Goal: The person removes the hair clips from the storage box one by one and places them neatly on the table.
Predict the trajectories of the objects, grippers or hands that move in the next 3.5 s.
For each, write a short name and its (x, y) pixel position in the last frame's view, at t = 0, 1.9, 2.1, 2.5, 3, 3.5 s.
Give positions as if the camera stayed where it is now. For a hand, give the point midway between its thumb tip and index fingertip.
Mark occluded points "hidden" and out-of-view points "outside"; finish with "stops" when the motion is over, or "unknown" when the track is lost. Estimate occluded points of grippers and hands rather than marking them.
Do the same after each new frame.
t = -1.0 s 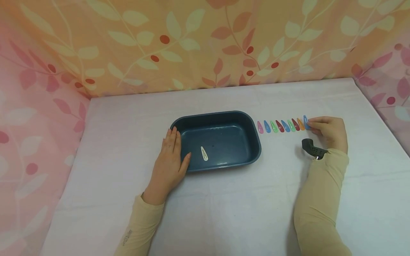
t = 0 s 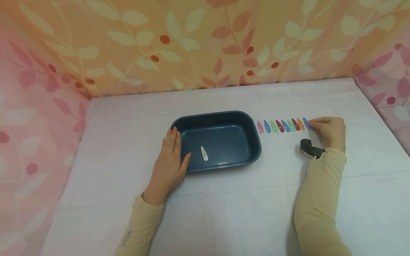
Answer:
right hand: (308, 123) (286, 109) (279, 109) (267, 109) (254, 114) (244, 119)

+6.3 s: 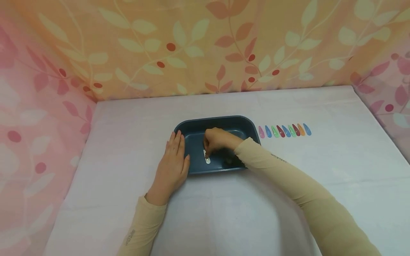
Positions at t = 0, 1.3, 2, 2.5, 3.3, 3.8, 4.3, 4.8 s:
white hair clip: (207, 157) (204, 148) (209, 145) (218, 144) (229, 145) (242, 143) (258, 142) (269, 141)
right hand: (206, 156) (204, 148) (206, 144) (216, 142) (229, 144) (242, 142) (258, 140) (269, 140)

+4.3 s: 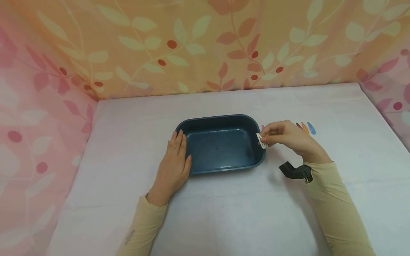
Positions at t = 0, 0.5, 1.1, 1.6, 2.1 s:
white hair clip: (261, 141) (272, 140) (286, 132) (299, 129) (310, 129)
right hand: (261, 140) (273, 139) (286, 132) (299, 127) (311, 127)

